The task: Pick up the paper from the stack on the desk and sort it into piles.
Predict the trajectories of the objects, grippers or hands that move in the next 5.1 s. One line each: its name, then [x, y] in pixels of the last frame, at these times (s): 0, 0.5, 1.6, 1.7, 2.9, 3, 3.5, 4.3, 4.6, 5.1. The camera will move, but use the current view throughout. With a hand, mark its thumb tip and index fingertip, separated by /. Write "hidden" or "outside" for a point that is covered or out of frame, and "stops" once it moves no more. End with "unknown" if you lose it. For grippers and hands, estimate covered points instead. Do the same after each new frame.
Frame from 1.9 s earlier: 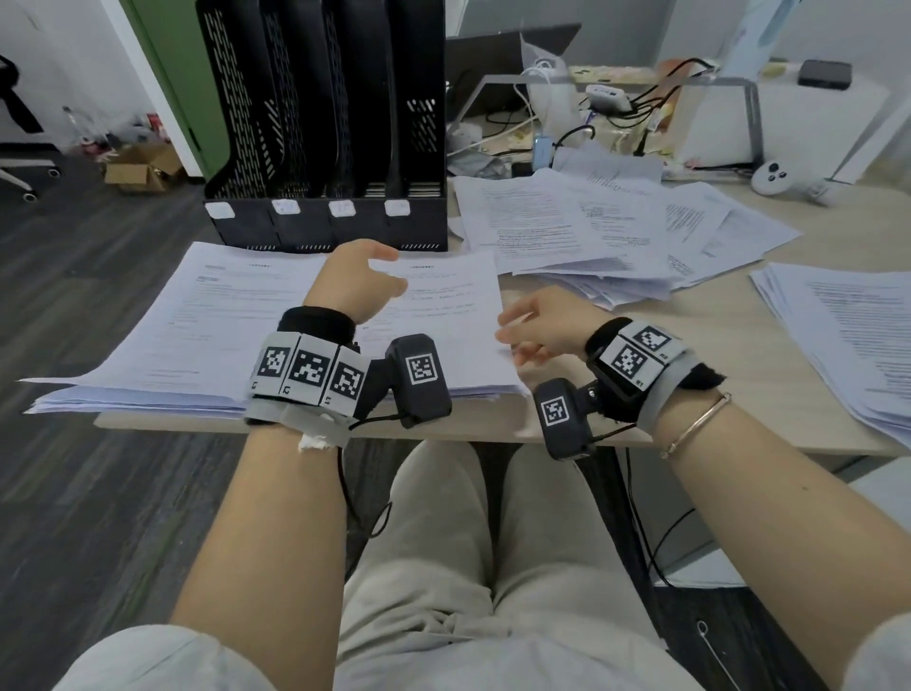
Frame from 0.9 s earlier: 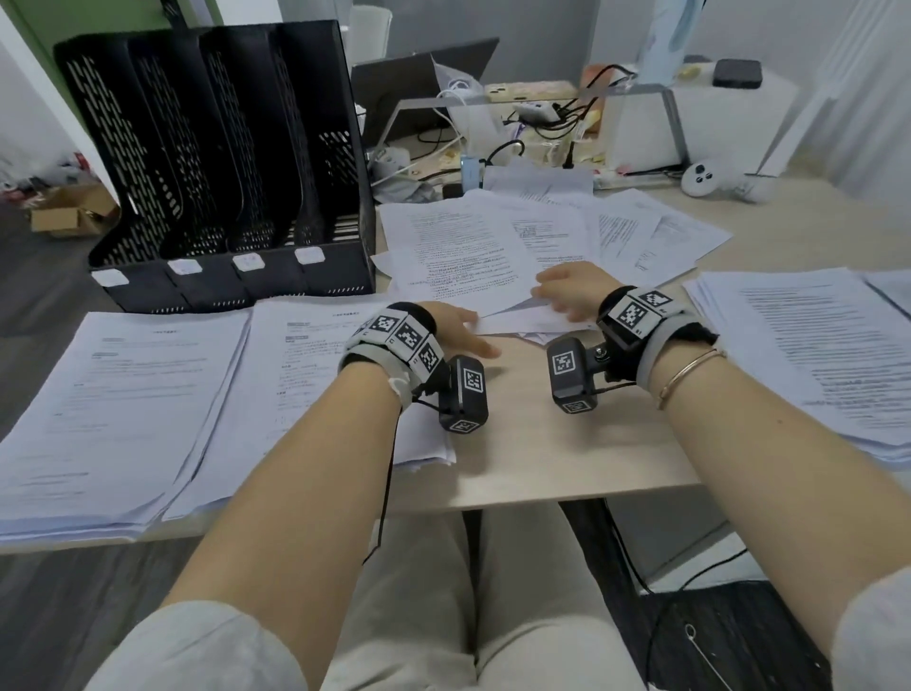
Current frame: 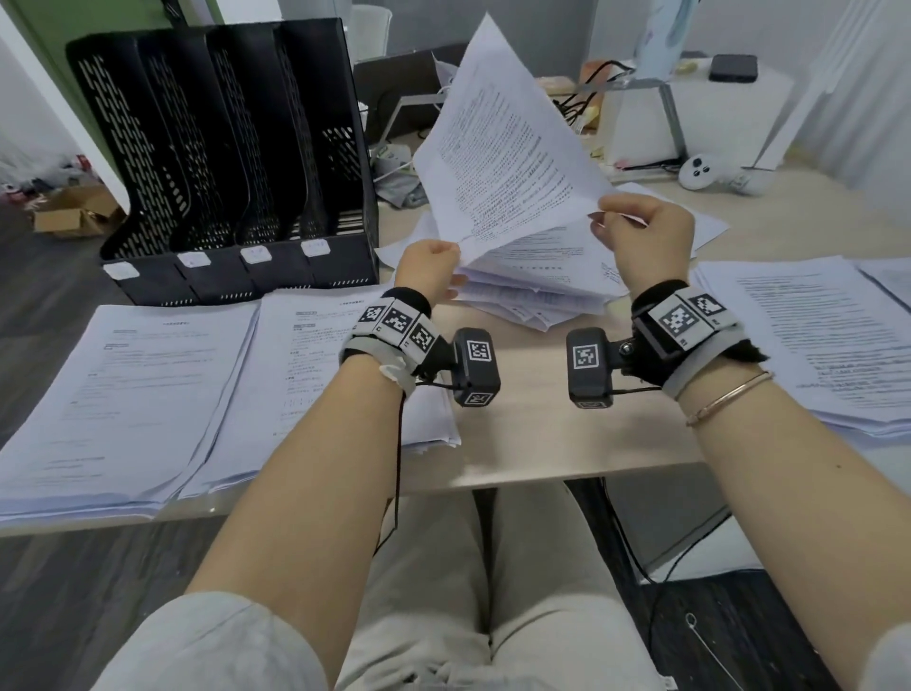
printed sheet with dense text: [505, 157] [457, 179] [100, 189] [73, 197] [401, 211] [424, 211] [539, 211] [518, 271] [520, 290] [520, 290]
printed sheet with sparse text: [306, 363] [306, 363] [306, 363] [306, 363] [306, 363] [306, 363] [306, 363] [306, 363] [306, 363] [334, 375]
left hand: [452, 254]/[462, 252] [412, 283]/[427, 245] [113, 341]/[95, 282] [94, 348]/[69, 287] [338, 328]/[361, 289] [366, 330]/[390, 293] [470, 302]/[448, 264] [349, 307]/[344, 294] [292, 343]/[281, 325] [339, 394]/[308, 358]
right hand: [614, 220]/[599, 206] [566, 236]/[553, 242] [379, 265]/[353, 252] [371, 267]/[343, 256] [521, 295]/[486, 267] [547, 297]/[512, 269] [649, 308]/[614, 275] [484, 307]/[504, 292] [398, 362]/[411, 344] [406, 371]/[405, 362]

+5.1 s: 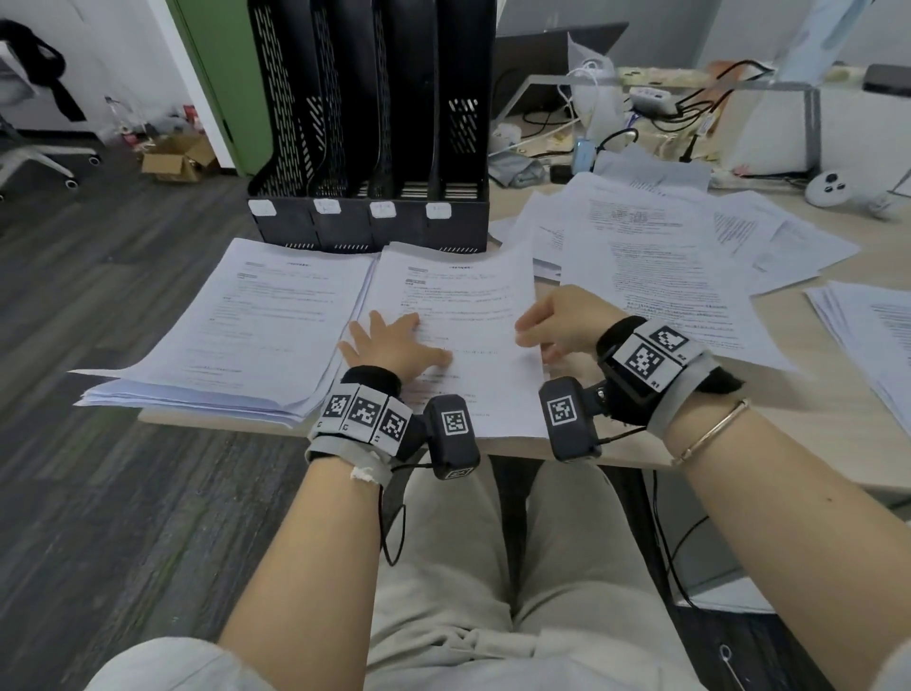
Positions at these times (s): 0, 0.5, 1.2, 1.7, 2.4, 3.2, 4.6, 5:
printed sheet with dense text: [662, 278] [662, 278] [662, 278] [662, 278] [662, 278] [649, 266] outside outside
printed sheet with sparse text: [458, 331] [526, 209] [419, 182] [259, 245] [262, 320] [305, 319] stops
left hand: [448, 352]/[418, 314] [429, 272]/[420, 231] [289, 270]/[319, 222] [124, 292]/[155, 247] [223, 263]/[228, 248] [591, 298]/[579, 296] [832, 268]/[871, 229] outside/[905, 269]
right hand: [520, 340]/[516, 331] [623, 255]/[596, 226] [501, 245]/[488, 215] [341, 282]/[347, 244] [336, 305]/[350, 284] [632, 291]/[632, 266] outside outside

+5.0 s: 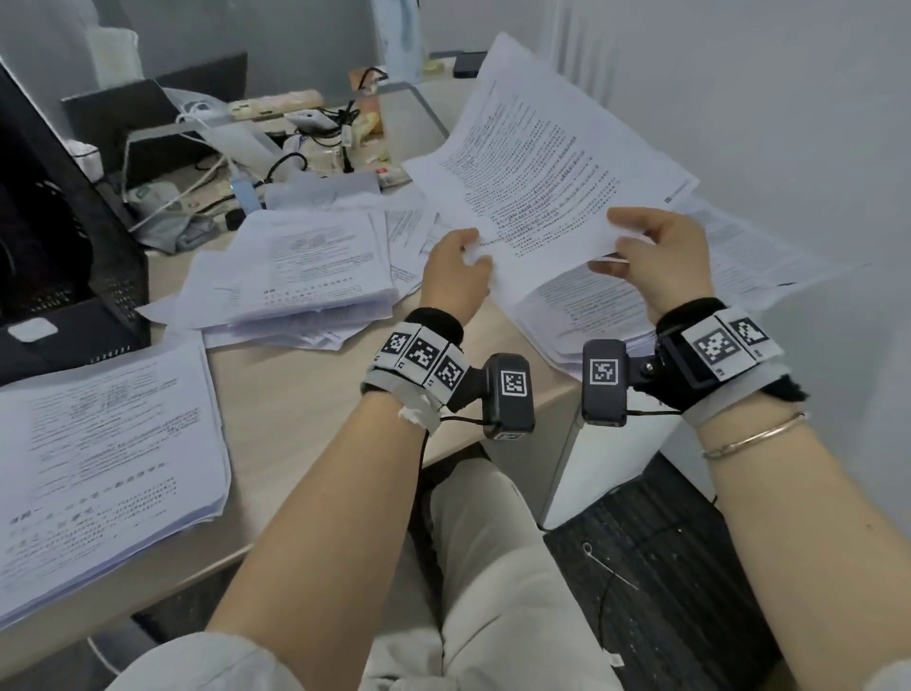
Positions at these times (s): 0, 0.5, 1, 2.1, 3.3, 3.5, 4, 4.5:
printed sheet with dense text: [541, 168] [594, 261] [557, 282] stops
printed sheet with table and headings: [313, 259] [313, 259] [313, 259] [306, 264] [276, 187] [262, 213] [37, 269] outside
left hand: [485, 257]/[477, 232] [561, 301]/[542, 270] [508, 271]/[483, 278] [250, 313]/[250, 317] [249, 317]/[266, 263] [218, 342]/[239, 276] [36, 416]/[77, 341] outside
right hand: [626, 251]/[610, 217] [674, 276]/[671, 238] [572, 277]/[566, 251] [371, 296]/[388, 298] [422, 246]/[425, 230] [404, 280]/[412, 235] [285, 296]/[261, 268] [105, 344]/[58, 293]

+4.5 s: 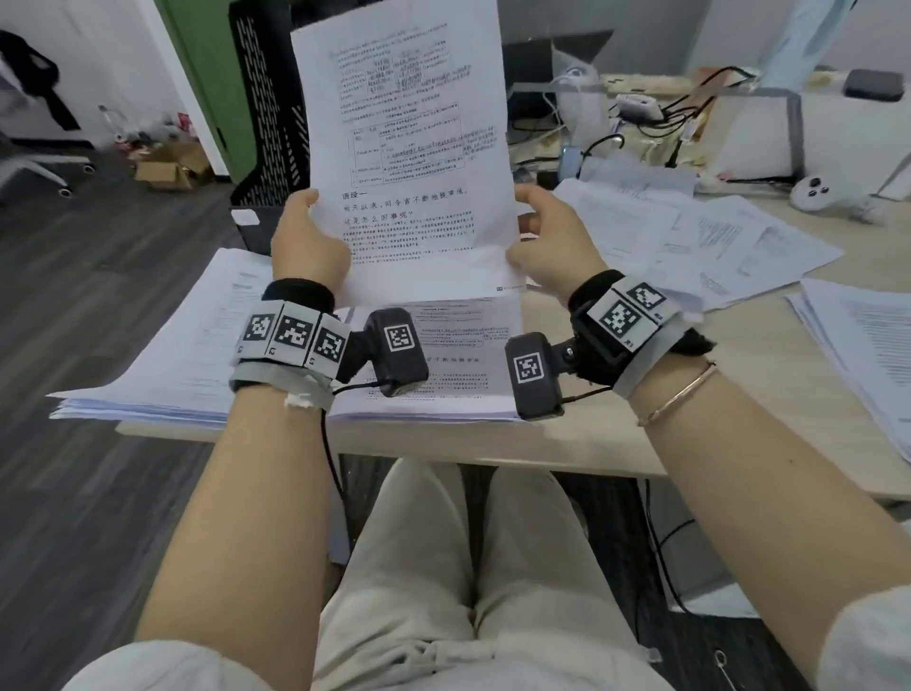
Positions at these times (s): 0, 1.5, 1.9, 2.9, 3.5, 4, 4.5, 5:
printed sheet with table and headings: [410, 150] [447, 336] stops
printed sheet with dense text: [626, 221] [626, 221] [624, 216] [666, 248] [549, 132] [393, 153] [301, 176] [425, 182]
left hand: [321, 246]/[313, 194] [493, 239]/[485, 227] [525, 248]/[514, 237] [563, 268]/[565, 268] [441, 242]/[456, 205] [362, 273]/[381, 241] [272, 290]/[286, 236] [375, 287]/[394, 231]
right hand: [512, 250]/[496, 198] [619, 265]/[604, 256] [606, 283]/[612, 274] [685, 282]/[680, 317] [602, 262]/[605, 236] [526, 242]/[490, 211] [457, 234]/[444, 218] [541, 258]/[518, 233]

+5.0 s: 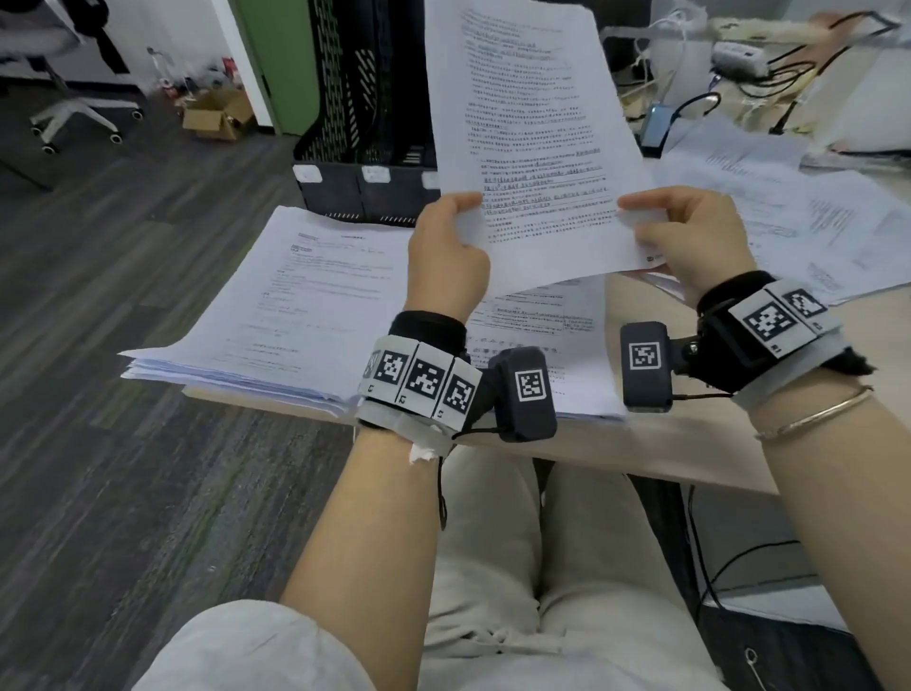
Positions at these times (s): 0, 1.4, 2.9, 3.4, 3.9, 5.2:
printed sheet with dense text: [534, 142] outside outside stops
printed sheet with table and headings: hidden [769, 217] [769, 217] [769, 217] [787, 214] outside
left hand: [455, 260]/[478, 197] [883, 274]/outside outside [889, 286]/[858, 245] [717, 245]/[680, 208] [773, 236]/[792, 198]
right hand: [640, 237]/[618, 207] outside outside outside [785, 298]/[791, 308] outside

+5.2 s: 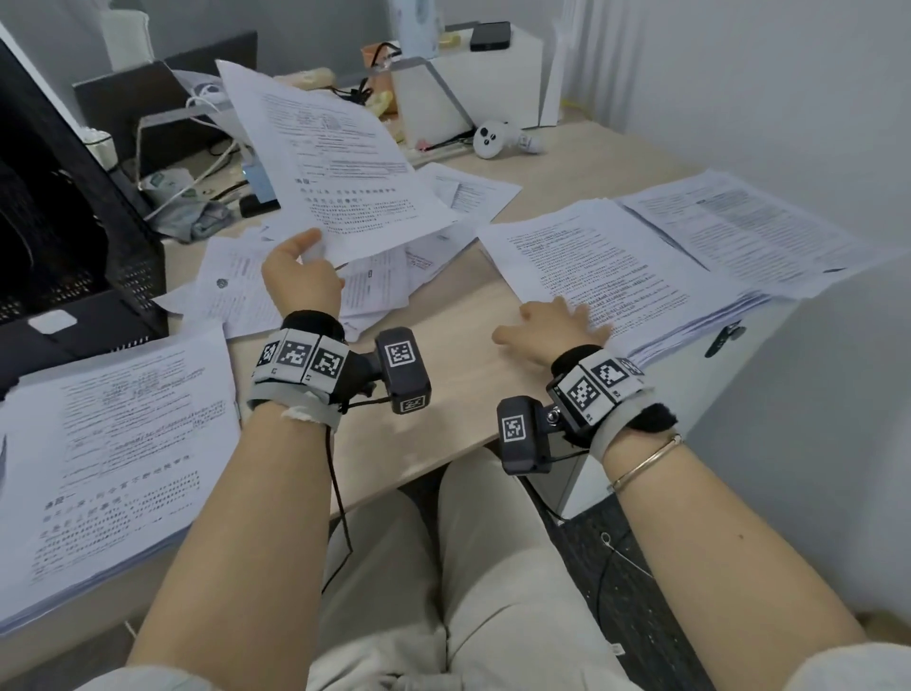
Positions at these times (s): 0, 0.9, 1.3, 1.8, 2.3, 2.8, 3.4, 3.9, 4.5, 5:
printed sheet with table and headings: [335, 164] [261, 235] [30, 224] outside outside outside outside stops
printed sheet with two columns: [249, 282] [249, 282] [249, 282] [249, 282] [249, 282] [249, 282] [249, 282] [249, 282] [353, 215] [266, 177]
left hand: [312, 267]/[315, 229] [188, 362]/[221, 309] [60, 412]/[90, 347] outside outside outside outside/[13, 370] [198, 316]/[199, 303] [284, 249]/[312, 270] [153, 230]/[161, 192]
right hand: [499, 339]/[523, 318] [410, 288]/[405, 263] [286, 258]/[268, 240] [173, 343]/[145, 324] [102, 361]/[107, 314] [193, 413]/[184, 383] [224, 370]/[240, 356] [364, 315]/[384, 310] [383, 241]/[379, 254] [367, 206]/[345, 206]

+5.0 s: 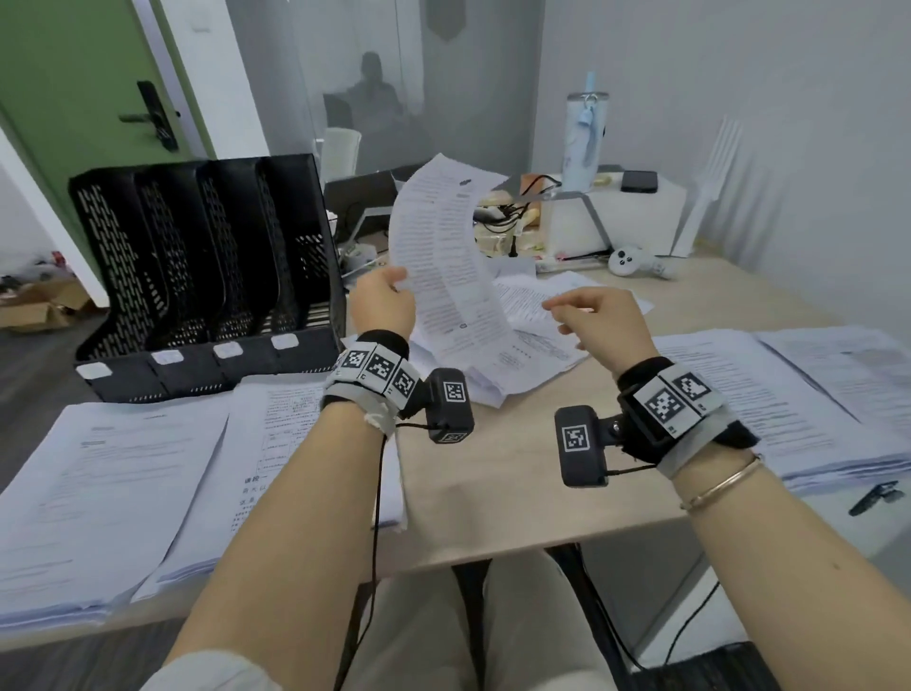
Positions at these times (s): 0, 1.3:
printed sheet with two columns: [444, 264] [464, 229]
left hand: [392, 293]/[401, 268] [413, 281]/[426, 271]
right hand: [557, 305]/[541, 303] [575, 237]/[568, 261]

